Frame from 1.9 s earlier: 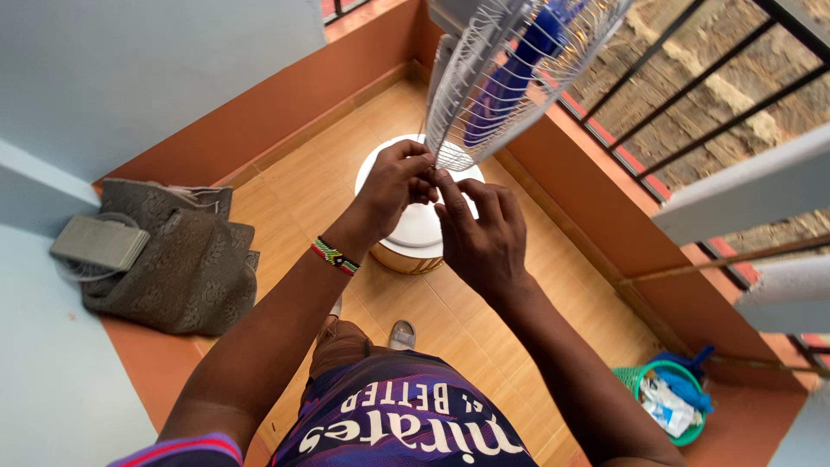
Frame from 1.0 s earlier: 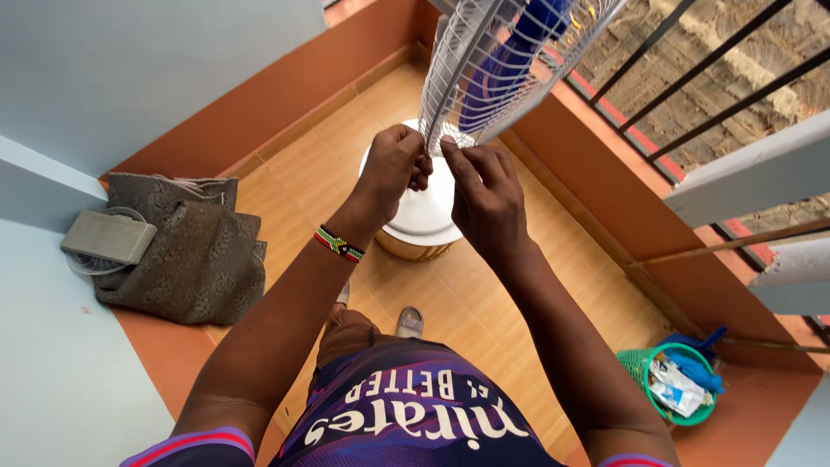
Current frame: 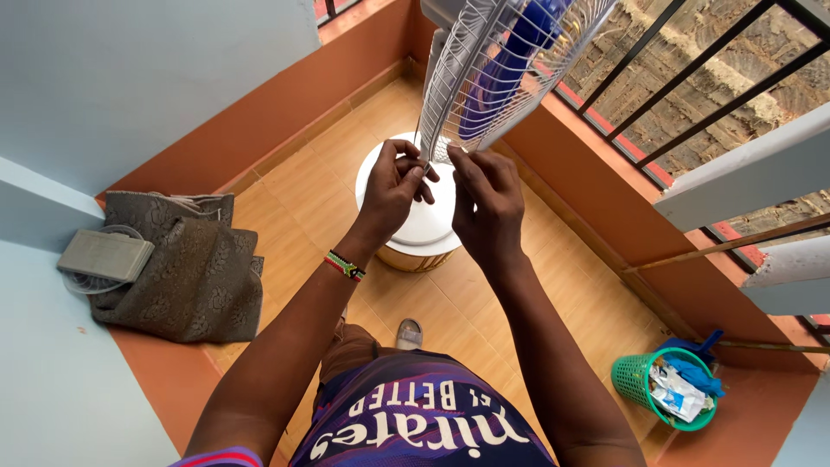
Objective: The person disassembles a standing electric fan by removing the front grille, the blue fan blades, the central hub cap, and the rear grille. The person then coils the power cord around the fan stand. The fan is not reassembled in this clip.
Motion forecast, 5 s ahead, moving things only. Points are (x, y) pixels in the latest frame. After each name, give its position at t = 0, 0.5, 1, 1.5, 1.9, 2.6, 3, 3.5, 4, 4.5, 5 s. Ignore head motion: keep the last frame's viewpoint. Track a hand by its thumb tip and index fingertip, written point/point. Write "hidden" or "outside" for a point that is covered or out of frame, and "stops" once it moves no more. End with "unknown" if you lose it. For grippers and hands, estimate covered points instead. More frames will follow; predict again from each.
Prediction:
white wire front fan grille: (525, 67) (525, 67) (525, 67) (525, 67) (525, 67) outside outside outside outside outside outside
blue three-blade fan propeller: (525, 39) (525, 39) (525, 39) (525, 39) (525, 39) (481, 26) (459, 29) (452, 19) (449, 5) outside outside
white fan head with rear grille: (456, 48) (456, 48) (456, 48) (456, 48) (456, 48) outside outside outside outside outside outside
left hand: (421, 168)/(416, 157) (468, 23)/(465, 2) outside outside outside outside outside outside outside outside outside
right hand: (460, 173)/(451, 150) (545, 105)/(562, 78) outside outside outside outside outside outside outside outside outside

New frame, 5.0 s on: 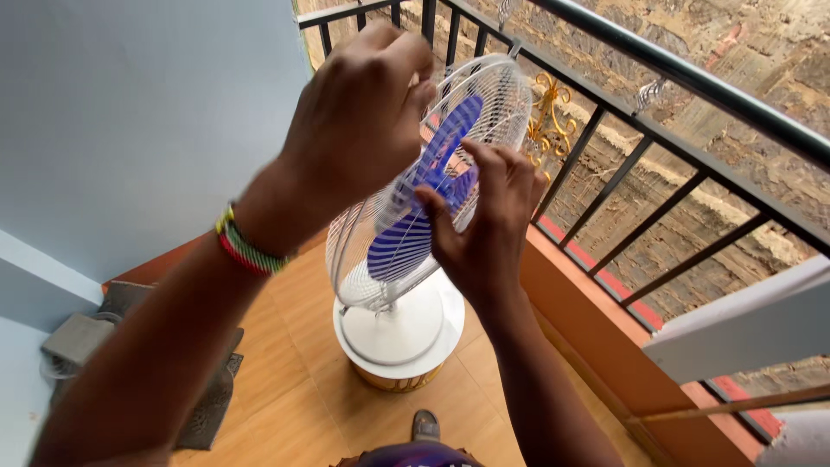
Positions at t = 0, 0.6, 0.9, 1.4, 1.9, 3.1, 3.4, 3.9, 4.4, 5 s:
white wire front fan grille: (441, 188) (435, 213) (434, 220) (424, 285) (310, 448) (182, 426) (209, 424) (198, 435) (287, 409) (298, 395)
round white grille center cap: hidden hidden hidden (415, 338) outside (191, 428) (209, 417) (191, 437) (226, 427) (156, 422)
left hand: (428, 86)/(416, 79) (384, 181)/(377, 156) (374, 169)/(368, 169) (380, 214)/(374, 221) (315, 371)/(310, 372) (111, 441)/(188, 402) (124, 452)/(204, 414) (132, 452)/(209, 415) (238, 440)/(227, 399) (152, 425)/(148, 406)
right hand: (414, 190)/(465, 143) (423, 169)/(440, 163) (425, 171)/(444, 165) (425, 221)/(479, 198) (310, 394)/(326, 380) outside outside outside (259, 417)/(245, 411) (270, 426)/(284, 384)

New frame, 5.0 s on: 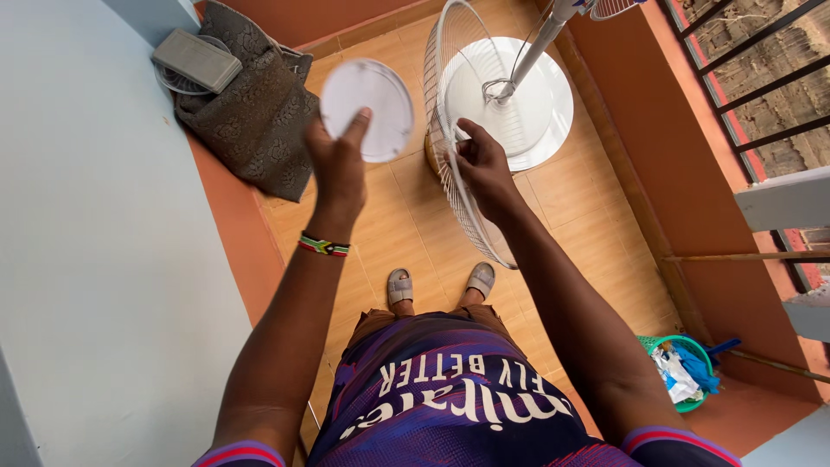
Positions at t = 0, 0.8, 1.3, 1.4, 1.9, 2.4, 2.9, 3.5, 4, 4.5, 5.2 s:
white wire front fan grille: (467, 136) (471, 142) (493, 147) (492, 142) (448, 103) (343, 78) (226, 67) (181, 180) (193, 206) (343, 243) (343, 243)
round white grille center cap: (367, 110) (422, 134) (444, 134) (442, 128) (403, 120) (381, 144) (299, 136) (227, 203) (226, 220) (364, 256) (364, 256)
left hand: (367, 110)/(358, 93) (405, 141)/(423, 96) (376, 139)/(348, 126) (377, 157)/(383, 164) (349, 158)/(359, 157) (319, 165)/(320, 161) (288, 182)/(287, 173) (241, 255)/(240, 256) (242, 262)/(244, 259) (265, 248)/(270, 248) (474, 174)/(467, 152)
right hand: (448, 154)/(457, 121) (433, 204)/(419, 178) (445, 196)/(434, 159) (445, 192)/(433, 150) (388, 173)/(385, 140) (427, 165)/(436, 137) (353, 189)/(361, 157) (285, 237)/(291, 217) (273, 235)/(276, 233) (297, 216)/(300, 212) (522, 152)/(524, 140)

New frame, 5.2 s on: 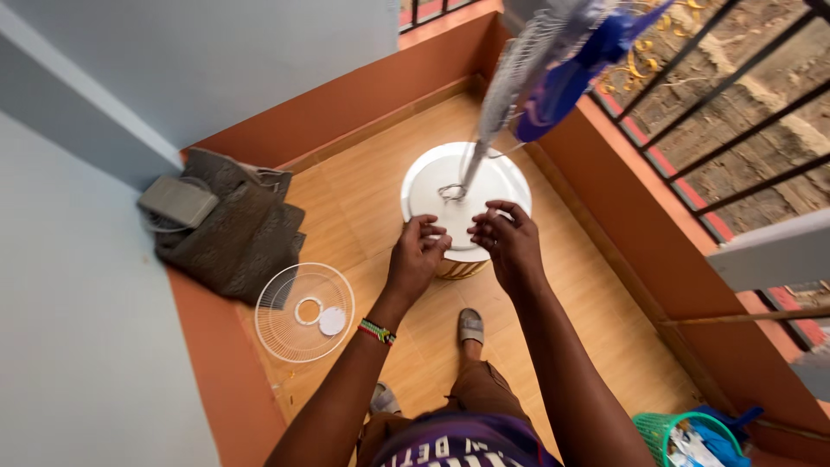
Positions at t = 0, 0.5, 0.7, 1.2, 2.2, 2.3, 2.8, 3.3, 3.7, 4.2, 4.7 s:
blue three-blade fan propeller: (590, 58) (537, 115) (527, 104) (510, 129) (549, 114) (551, 110) (556, 113) (549, 119) (561, 112) (560, 116) (603, 104)
small blue blade lock knob: hidden (547, 127) (534, 114) (511, 143) (545, 133) (547, 129) (548, 133) (551, 135) (557, 132) (561, 134) (580, 134)
white fan head with rear grille: (532, 45) (500, 86) (494, 71) (498, 79) (522, 71) (522, 71) (522, 71) (522, 71) (524, 68) (526, 75) (566, 57)
left hand: (448, 238)/(439, 220) (479, 209)/(467, 191) (453, 191)/(455, 182) (431, 186)/(436, 201) (517, 100)/(517, 104) (516, 103)/(514, 112) (505, 120)/(500, 105) (493, 125)/(492, 117) (503, 131)/(497, 118) (498, 134)/(495, 132) (568, 128)/(560, 129)
right hand: (489, 214)/(489, 205) (521, 176)/(527, 172) (507, 182)/(512, 169) (499, 200)/(505, 190) (526, 141)/(551, 137) (527, 139)/(554, 139) (533, 139)/(554, 144) (531, 151)/(554, 144) (541, 136)/(565, 133) (564, 137)/(563, 141) (616, 109)/(619, 128)

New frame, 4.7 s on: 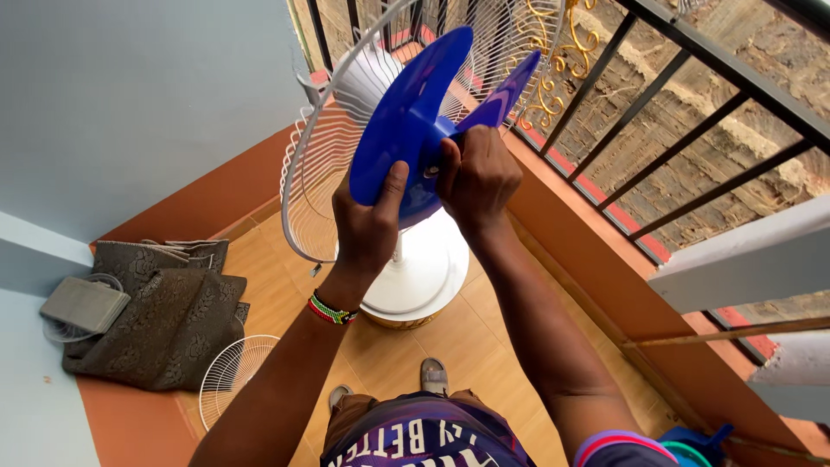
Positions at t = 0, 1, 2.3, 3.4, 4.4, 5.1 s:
blue three-blade fan propeller: (428, 136) (447, 146) (420, 138) (411, 149) stops
small blue blade lock knob: (425, 164) (460, 159) (430, 153) (421, 163) stops
white fan head with rear grille: (386, 93) (413, 96) (392, 108) (366, 121) stops
left hand: (399, 166)/(400, 164) (391, 223)/(366, 204) (419, 160)/(414, 120) (384, 198)/(380, 184) (398, 193)/(391, 165) (385, 198)/(388, 159)
right hand: (445, 137)/(464, 149) (453, 173)/(480, 153) (424, 170)/(438, 151) (435, 164)/(455, 150) (412, 181)/(438, 158) (438, 163)/(442, 166)

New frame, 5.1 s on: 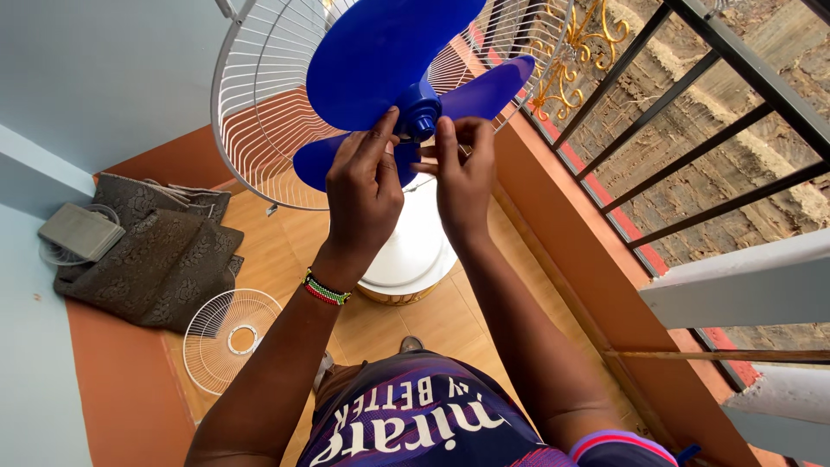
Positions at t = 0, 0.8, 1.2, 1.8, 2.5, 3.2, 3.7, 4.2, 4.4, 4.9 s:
left hand: (386, 150)/(395, 109) (388, 152)/(397, 114) (390, 153)/(399, 113) (389, 156)/(397, 117) (405, 187)/(395, 145) (399, 172)/(402, 148) (401, 179)/(404, 146) (371, 168)/(399, 140) (381, 176)/(407, 143) (367, 160)/(389, 140)
right hand: (445, 124)/(448, 130) (450, 134)/(457, 138) (443, 124)/(443, 131) (414, 145)/(425, 129) (433, 160)/(418, 131) (425, 177)/(409, 142) (424, 177)/(425, 142) (417, 160)/(426, 128) (417, 169)/(420, 143) (407, 150)/(421, 127)

